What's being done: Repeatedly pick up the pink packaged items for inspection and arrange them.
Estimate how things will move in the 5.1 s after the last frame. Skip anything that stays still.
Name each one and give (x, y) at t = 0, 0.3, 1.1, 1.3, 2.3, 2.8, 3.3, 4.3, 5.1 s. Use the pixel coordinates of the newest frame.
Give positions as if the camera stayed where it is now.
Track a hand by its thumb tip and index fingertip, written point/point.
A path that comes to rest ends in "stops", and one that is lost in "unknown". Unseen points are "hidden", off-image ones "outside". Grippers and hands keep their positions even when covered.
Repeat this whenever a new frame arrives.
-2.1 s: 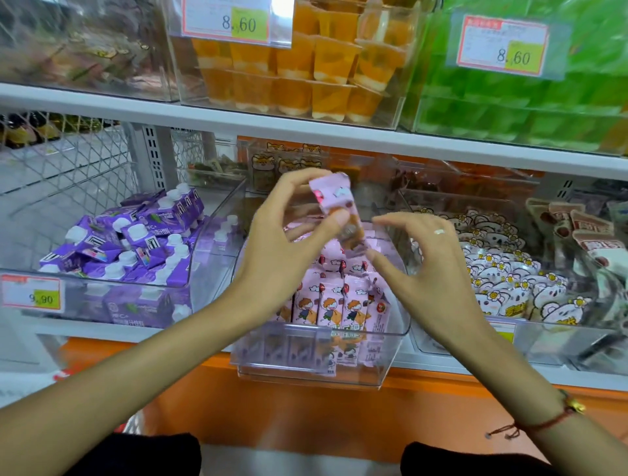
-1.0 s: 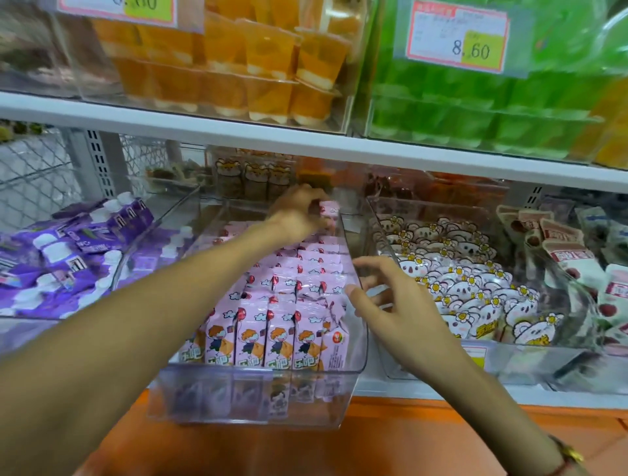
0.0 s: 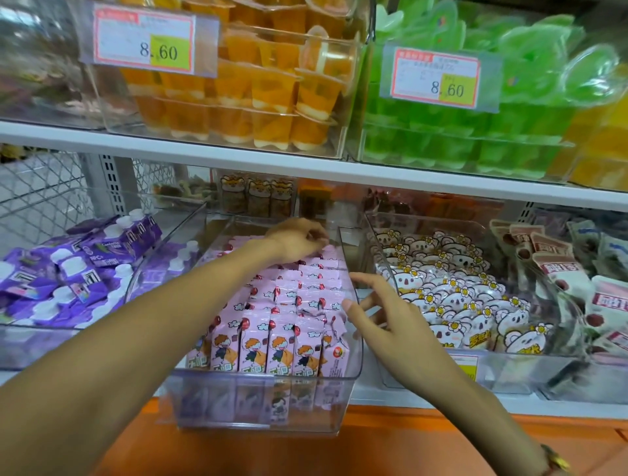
pink cartoon snack packet: hidden (328, 238) (279, 272) (282, 277) (294, 277) (294, 291) (292, 257) (314, 239) (328, 253)
left hand: (327, 239)/(328, 237) (327, 217)/(327, 220) (262, 254)/(261, 233) (273, 264)/(265, 242) (283, 296)/(286, 262) (292, 273)/(304, 293) (275, 256)/(286, 250) (322, 243)/(318, 219) (330, 244)/(327, 246)
right hand: (343, 302)/(340, 277) (346, 293)/(341, 276) (278, 276)/(267, 262) (283, 277)/(268, 266) (286, 297)/(283, 250) (299, 273)/(296, 263) (297, 291)/(300, 250) (338, 300)/(340, 271) (344, 292)/(340, 267)

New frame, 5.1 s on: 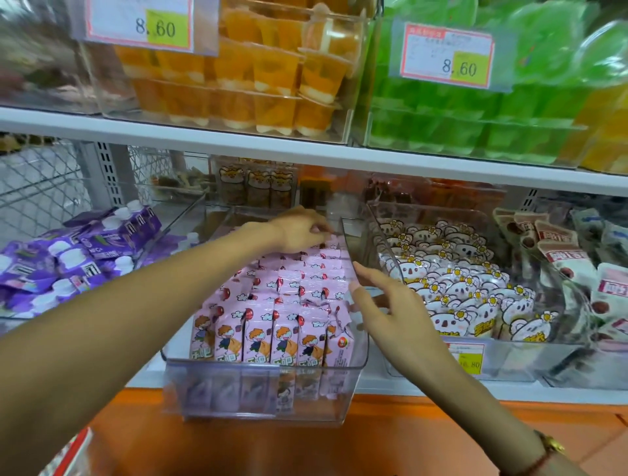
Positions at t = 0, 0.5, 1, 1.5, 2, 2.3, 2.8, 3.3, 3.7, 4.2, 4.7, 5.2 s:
pink cartoon snack packet: hidden (328, 223) (276, 274) (292, 265) (299, 264) (299, 272) (303, 246) (298, 243) (288, 207) (317, 237) hidden hidden
left hand: (333, 234)/(329, 235) (329, 200)/(332, 204) (261, 232)/(269, 223) (307, 298)/(290, 251) (309, 288)/(296, 249) (295, 259)/(312, 270) (290, 273)/(300, 232) (280, 252)/(248, 192) (278, 226)/(266, 204) (316, 241)/(320, 216) (335, 253)/(328, 251) (338, 260)/(337, 263)
right hand: (350, 281)/(345, 256) (346, 276)/(345, 260) (276, 270)/(269, 247) (295, 259)/(293, 251) (300, 254)/(318, 237) (305, 252)/(307, 237) (294, 275)/(299, 229) (317, 253)/(335, 224) (358, 257)/(372, 237) (345, 280)/(344, 258) (347, 282)/(348, 258) (362, 282)/(349, 272)

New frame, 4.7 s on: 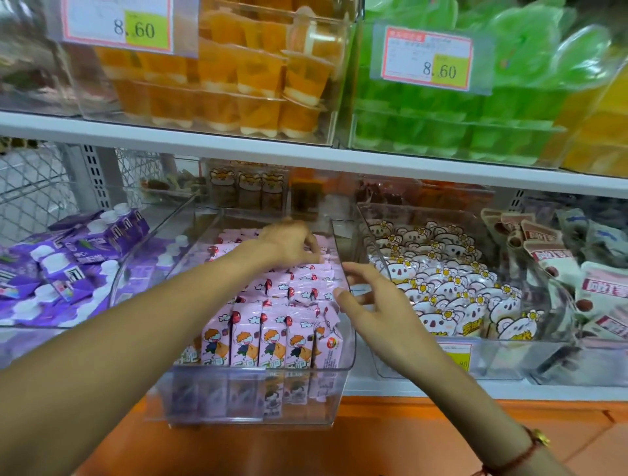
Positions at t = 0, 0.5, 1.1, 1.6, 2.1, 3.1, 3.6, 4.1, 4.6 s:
pink cartoon snack packet: hidden (328, 255) (278, 266) (290, 263) (300, 256) (288, 262) (285, 260) (280, 233) (301, 249)
left hand: (324, 255)/(317, 253) (327, 262)/(327, 264) (255, 207)/(262, 208) (285, 286)/(276, 253) (290, 279)/(290, 255) (282, 296)/(282, 250) (264, 257)/(239, 222) (261, 255)/(249, 227) (300, 255)/(302, 227)
right hand: (334, 284)/(336, 259) (350, 283)/(337, 274) (305, 263)/(312, 229) (282, 257)/(275, 258) (311, 248)/(311, 229) (282, 285)/(290, 249) (308, 254)/(314, 236) (342, 256)/(360, 236) (336, 296)/(332, 266)

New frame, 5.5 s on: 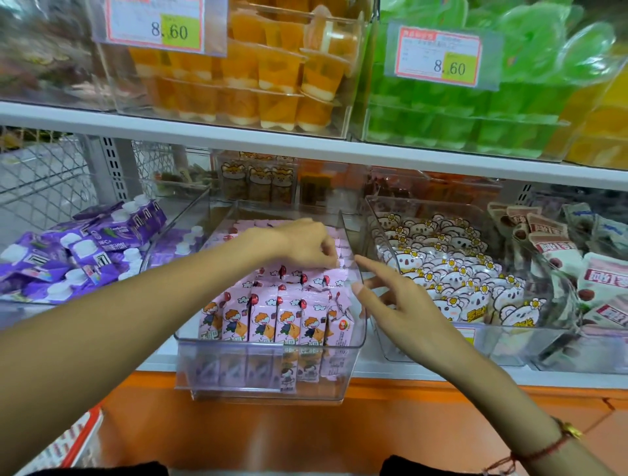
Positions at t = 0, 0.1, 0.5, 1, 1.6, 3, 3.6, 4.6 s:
pink cartoon snack packet: (339, 265) (336, 264) (306, 226) (303, 245) (322, 241) (286, 227) (321, 231) (336, 252)
left hand: (339, 261)/(335, 263) (337, 260)/(333, 259) (290, 199)/(292, 196) (266, 225)/(264, 201) (304, 261)/(301, 234) (298, 253)/(294, 231) (292, 250)/(291, 209) (343, 257)/(339, 244)
right hand: (352, 282)/(347, 251) (352, 283)/(346, 252) (353, 265)/(353, 239) (294, 252)/(294, 241) (324, 235)/(319, 218) (288, 283)/(304, 211) (352, 230)/(348, 225) (347, 285)/(345, 257)

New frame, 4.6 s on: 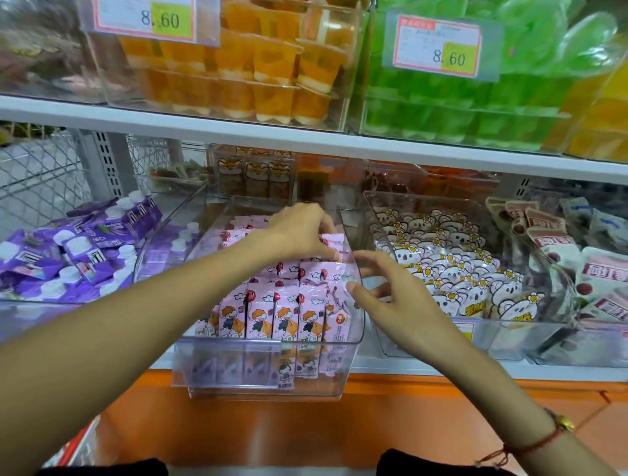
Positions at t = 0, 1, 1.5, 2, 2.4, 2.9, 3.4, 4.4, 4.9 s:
pink cartoon snack packet: hidden (321, 215) (309, 237) (306, 235) (317, 254) (316, 229) (349, 238) (335, 246) hidden
left hand: (342, 253)/(337, 239) (308, 183)/(311, 180) (288, 261)/(286, 220) (303, 260)/(300, 229) (314, 244)/(331, 250) (306, 259)/(313, 218) (336, 244)/(334, 218) (317, 265)/(336, 271) (338, 278)/(336, 280)
right hand: (345, 281)/(343, 252) (363, 242)/(363, 222) (301, 232)/(302, 222) (314, 232)/(309, 213) (321, 232)/(324, 221) (312, 257)/(314, 218) (359, 236)/(356, 233) (329, 250)/(334, 228) (352, 269)/(353, 262)

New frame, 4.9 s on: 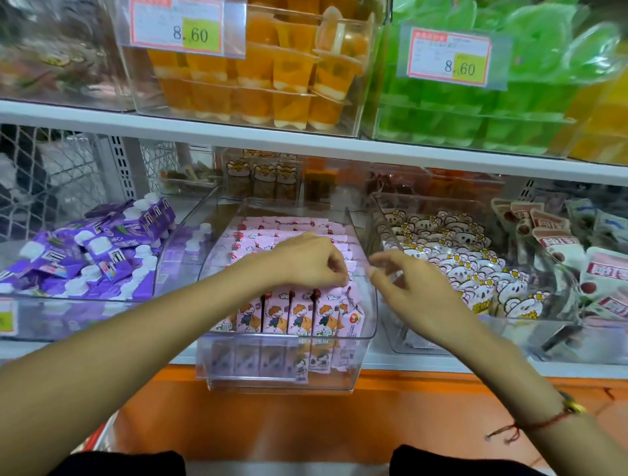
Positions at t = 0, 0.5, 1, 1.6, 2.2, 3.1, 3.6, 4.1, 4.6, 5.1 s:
pink cartoon snack packet: (345, 288) (348, 237) (351, 231) (346, 233) (335, 229) (382, 234) (339, 276) hidden hidden hidden
pink cartoon snack packet: (348, 331) (348, 331) (348, 331) (348, 331) (348, 331) (348, 331) (348, 331) (348, 328) (334, 264) (354, 257)
left hand: (349, 277)/(347, 279) (340, 193)/(343, 199) (344, 265)/(334, 229) (348, 253)/(351, 228) (331, 252)/(333, 219) (332, 293)/(334, 272) (334, 293)/(336, 274) (360, 299)/(357, 295) (315, 205)/(320, 213) (344, 236)/(344, 237)
right hand: (364, 268)/(364, 262) (367, 236)/(370, 212) (342, 234)/(351, 226) (353, 227)/(356, 216) (341, 245)/(351, 211) (385, 225)/(399, 212) (336, 269)/(333, 261) (370, 266)/(361, 256) (345, 254)/(340, 235) (362, 239)/(348, 259)

